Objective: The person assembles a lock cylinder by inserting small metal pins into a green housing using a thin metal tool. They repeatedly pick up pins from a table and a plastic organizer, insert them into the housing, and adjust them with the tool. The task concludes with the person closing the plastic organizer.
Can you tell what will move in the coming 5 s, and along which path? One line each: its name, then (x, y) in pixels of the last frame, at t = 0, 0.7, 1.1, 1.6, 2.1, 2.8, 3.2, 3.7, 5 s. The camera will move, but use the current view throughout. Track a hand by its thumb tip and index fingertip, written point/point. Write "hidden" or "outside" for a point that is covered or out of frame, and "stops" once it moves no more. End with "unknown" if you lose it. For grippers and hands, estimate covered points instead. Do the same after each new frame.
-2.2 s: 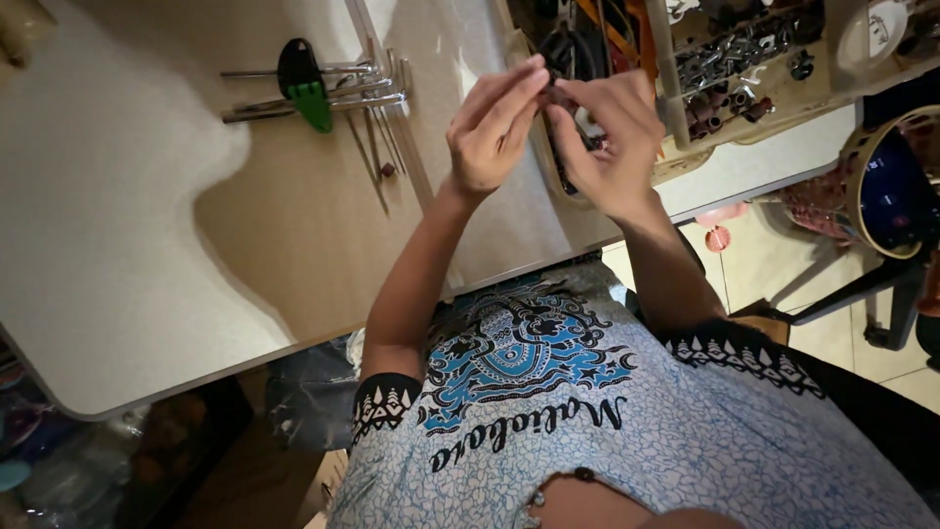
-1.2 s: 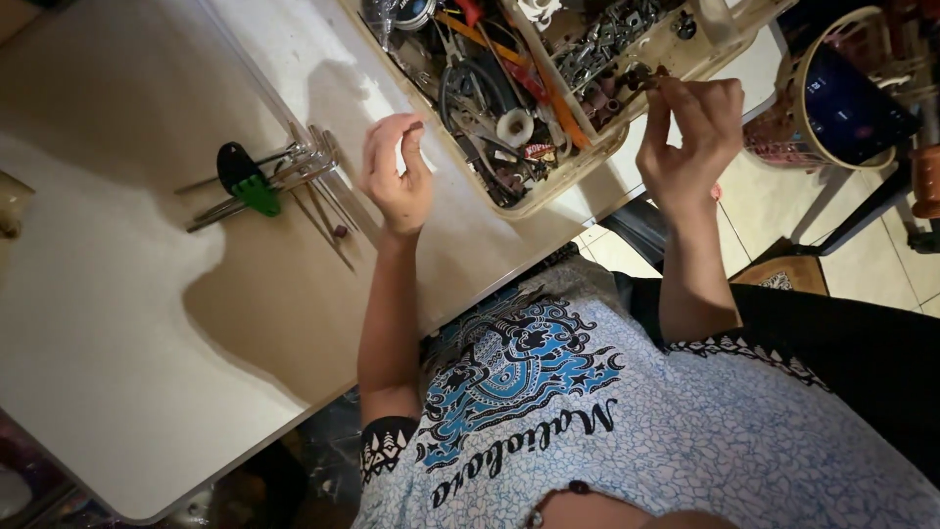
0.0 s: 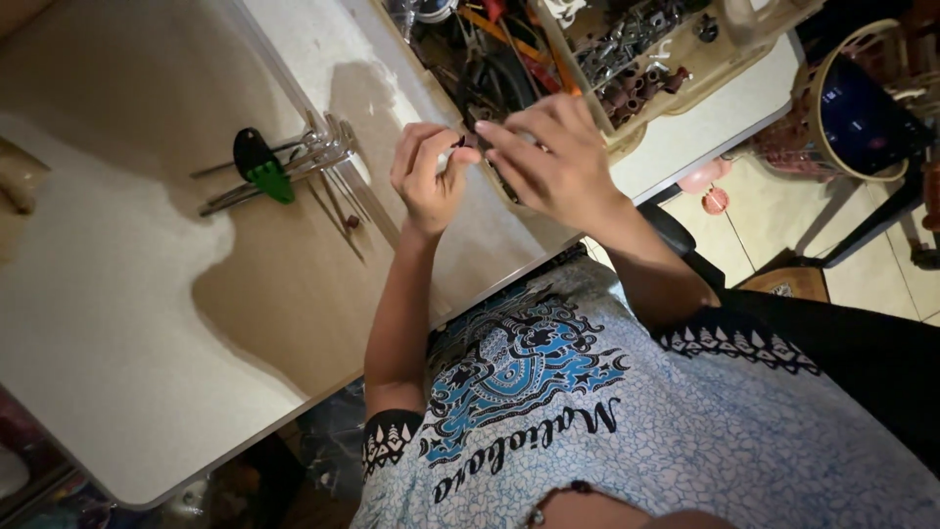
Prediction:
small brown cap: (464, 143) (573, 123) (685, 84) hidden hidden hidden hidden hidden hidden
small brown cap: hidden hidden (478, 140) (480, 145) (435, 196) (391, 205) (525, 188) hidden hidden
small brown cap: (352, 222) (352, 222) (352, 222) (352, 222) (352, 222) (444, 204) (519, 189) hidden hidden
left hand: (483, 144)/(455, 135) (465, 139)/(465, 126) (479, 142)/(473, 139) (478, 147)/(472, 143) (434, 195)/(427, 167) (390, 208)/(388, 202) (520, 193)/(518, 180) (533, 159)/(525, 129) (524, 163)/(518, 143)
right hand: (491, 153)/(483, 123) (578, 137)/(581, 117) (686, 98)/(693, 77) (665, 116)/(674, 80) (585, 147)/(590, 121) (556, 155)/(554, 132) (530, 189)/(531, 156) (638, 138)/(640, 132) (675, 110)/(701, 107)

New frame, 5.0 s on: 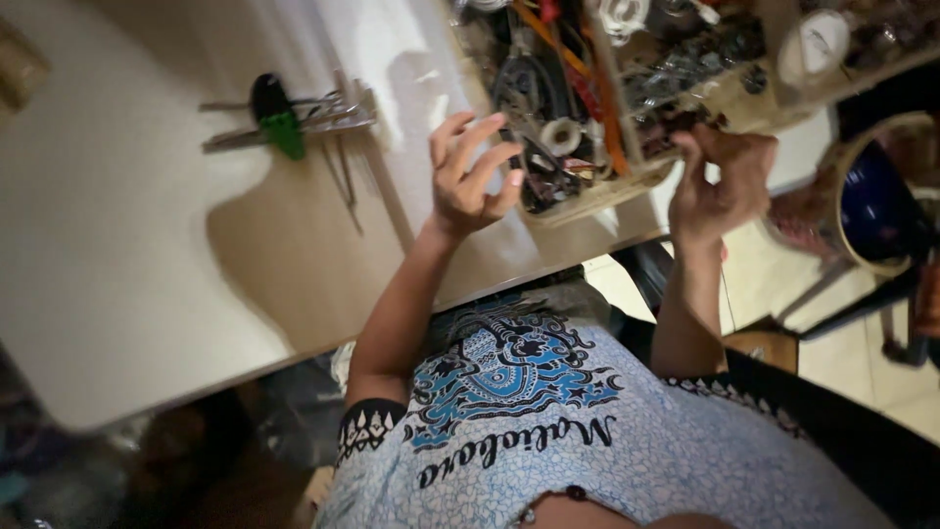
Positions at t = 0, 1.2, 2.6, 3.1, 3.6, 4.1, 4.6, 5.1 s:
green and black hex key holder: (276, 116) (284, 156) (231, 235) (265, 229) (269, 226) (273, 225) (274, 223) (262, 210)
largest thick hex key: (288, 137) (289, 171) (279, 184) (294, 177) (304, 166) stops
thick silver hex key: (288, 129) (289, 164) (287, 172) (301, 158) (315, 151) stops
left hand: (517, 167)/(514, 147) (303, 156)/(262, 148) (240, 219)/(223, 196) (253, 182)/(268, 178) (252, 181)/(266, 177) (252, 180)/(266, 176) (253, 179)/(269, 174) (265, 196)/(258, 148)
right hand: (671, 137)/(696, 138) (381, 162)/(364, 129) (366, 180)/(352, 156) (363, 189)/(353, 178) (349, 145)/(342, 136) (364, 162)/(360, 167) (346, 184)/(338, 178) (363, 118)/(353, 114)

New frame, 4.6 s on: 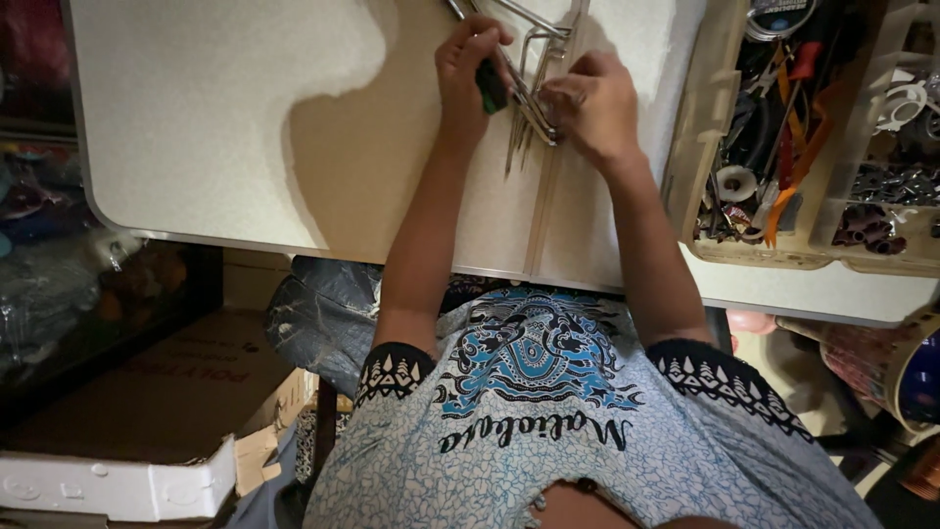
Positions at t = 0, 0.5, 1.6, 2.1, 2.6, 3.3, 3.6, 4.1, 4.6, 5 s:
green and black hex key holder: (491, 84) (520, 61) (559, 98) (569, 80) (567, 80) (596, 76) (600, 69) (601, 83) (496, 43) (490, 44)
tiny thin hex key: hidden (589, 78) (633, 77) (640, 76) (643, 82) hidden hidden hidden hidden hidden
left hand: (488, 32)/(500, 38) (510, 52)/(533, 3) (566, 87)/(595, 50) (584, 113)/(594, 62) (582, 114)/(592, 60) (609, 105)/(620, 60) (613, 78)/(619, 54) (601, 64)/(615, 58) (469, 5)/(501, 11) (462, 6)/(492, 15)
right hand: (550, 93)/(549, 83) (637, 38)/(637, 28) (658, 60)/(692, 39) (679, 65)/(702, 56) (669, 71)/(704, 64) (653, 75)/(678, 75) (642, 94)/(672, 57) (625, 119)/(643, 91) (624, 91)/(637, 62) (584, 57)/(584, 48)

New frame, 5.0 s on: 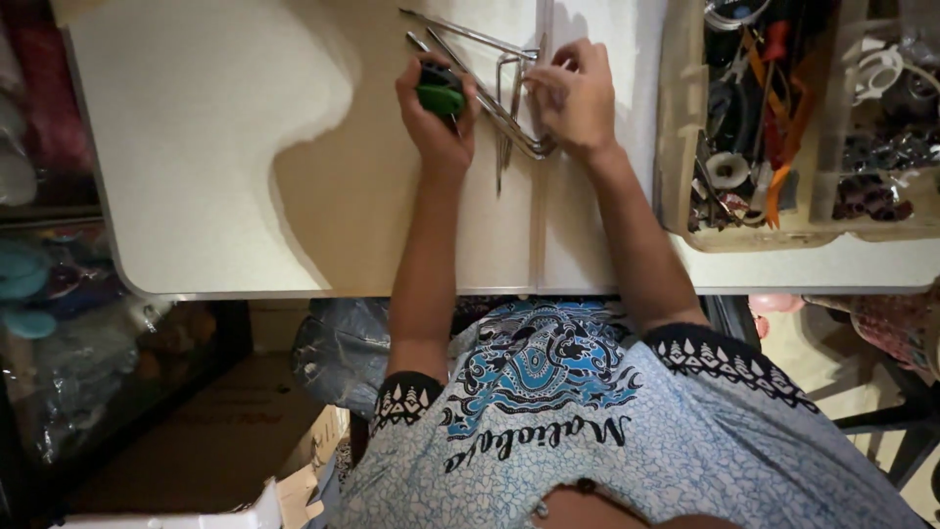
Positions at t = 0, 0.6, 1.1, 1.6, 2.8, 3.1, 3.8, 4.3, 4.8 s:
green and black hex key holder: (439, 90) (469, 94) (502, 91) (502, 96) (515, 95) (465, 75) (471, 81) (504, 105) (510, 107)
small thin hex key: (519, 97) (579, 63) (585, 58) (575, 61) hidden hidden hidden hidden hidden
slim silver hex key: (509, 115) (509, 115) hidden hidden hidden hidden (524, 78) (599, 47) (585, 56)
left hand: (406, 62)/(436, 64) (437, 61)/(467, 54) (492, 64)/(527, 39) (492, 68)/(533, 43) (496, 61)/(520, 62) (433, 47)/(462, 45) (444, 48)/(475, 48) (485, 65)/(521, 77) (496, 68)/(530, 82)
right hand: (533, 83)/(531, 76) (613, 61)/(614, 40) (653, 37)/(657, 9) (630, 39)/(627, 15) (547, 75)/(536, 65) (538, 91)/(524, 73) (540, 45)/(543, 39) (668, 21)/(670, 12) (645, 32)/(645, 24)

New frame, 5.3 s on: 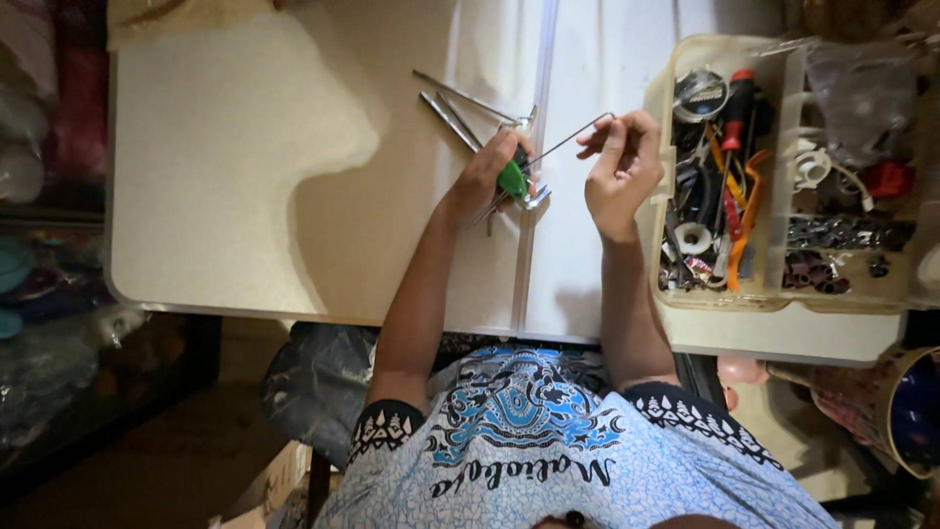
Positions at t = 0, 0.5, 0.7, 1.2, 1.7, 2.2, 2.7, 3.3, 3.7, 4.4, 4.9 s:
green and black hex key holder: (514, 173) (510, 164) (514, 161) (531, 141) (546, 145) (463, 119) (542, 143) (553, 141) (563, 156) (558, 168) (561, 177)
slim silver hex key: (570, 137) (513, 178) (512, 182) hidden hidden hidden hidden hidden hidden hidden hidden
medium long hex key: (467, 98) (467, 98) (467, 98) (467, 98) (467, 98) (467, 98) (467, 98) (623, 116) (655, 147) (656, 151) (632, 160)
left hand: (509, 138)/(527, 156) (499, 132)/(520, 142) (502, 131)/(520, 139) (528, 171)/(525, 125) (542, 173)/(533, 111) (450, 127)/(451, 115) (536, 151)/(537, 121) (543, 161)/(541, 119) (550, 178)/(555, 134) (546, 183)/(553, 147) (547, 189)/(560, 157)
right hand: (615, 124)/(613, 119) (533, 164)/(531, 156) (526, 168)/(533, 161) (554, 155)/(559, 148) (562, 165)/(565, 121) (555, 153)/(559, 131) (552, 119)/(552, 108) (582, 112)/(588, 114) (611, 130)/(614, 136) (714, 166)/(721, 169) (707, 171)/(716, 178)

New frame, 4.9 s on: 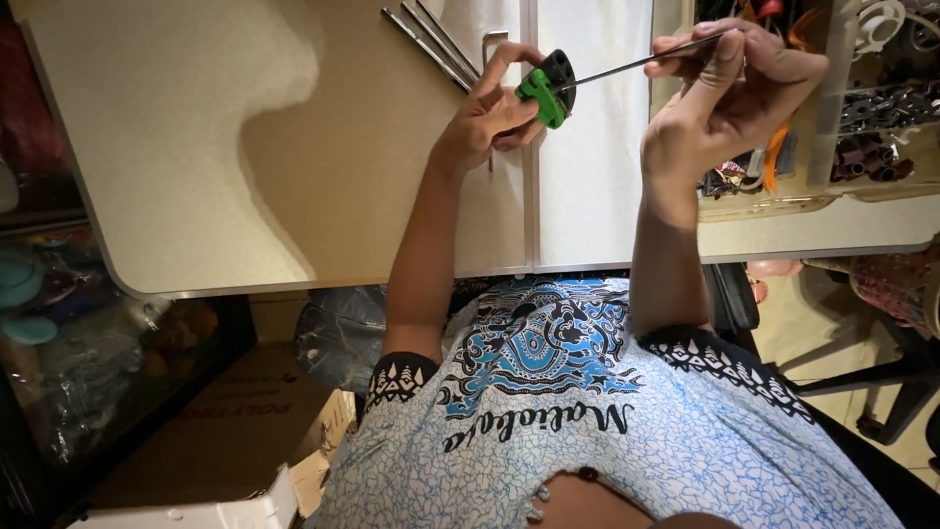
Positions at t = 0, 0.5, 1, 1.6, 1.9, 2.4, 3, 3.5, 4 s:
green and black hex key holder: (548, 90) (549, 96) (553, 92) (538, 74) (489, 44) (474, 36) (502, 68) (494, 57) (528, 82)
long silver hex key: (488, 103) (488, 103) (488, 103) (488, 103) (488, 103) (488, 103) (535, 62) (580, 23) (616, 10)
left hand: (533, 108)/(543, 65) (537, 114)/(542, 74) (541, 112)/(546, 77) (527, 89)/(520, 59) (470, 59)/(472, 28) (455, 58)/(456, 31) (471, 88)/(483, 51) (457, 52)/(471, 49) (498, 70)/(506, 70)
right hand: (736, 46)/(747, 53) (738, 37)/(749, 44) (711, 32)/(720, 41) (551, 77)/(552, 72) (568, 62)/(565, 22) (515, 49)/(507, 10) (536, 9)/(535, 10) outside outside

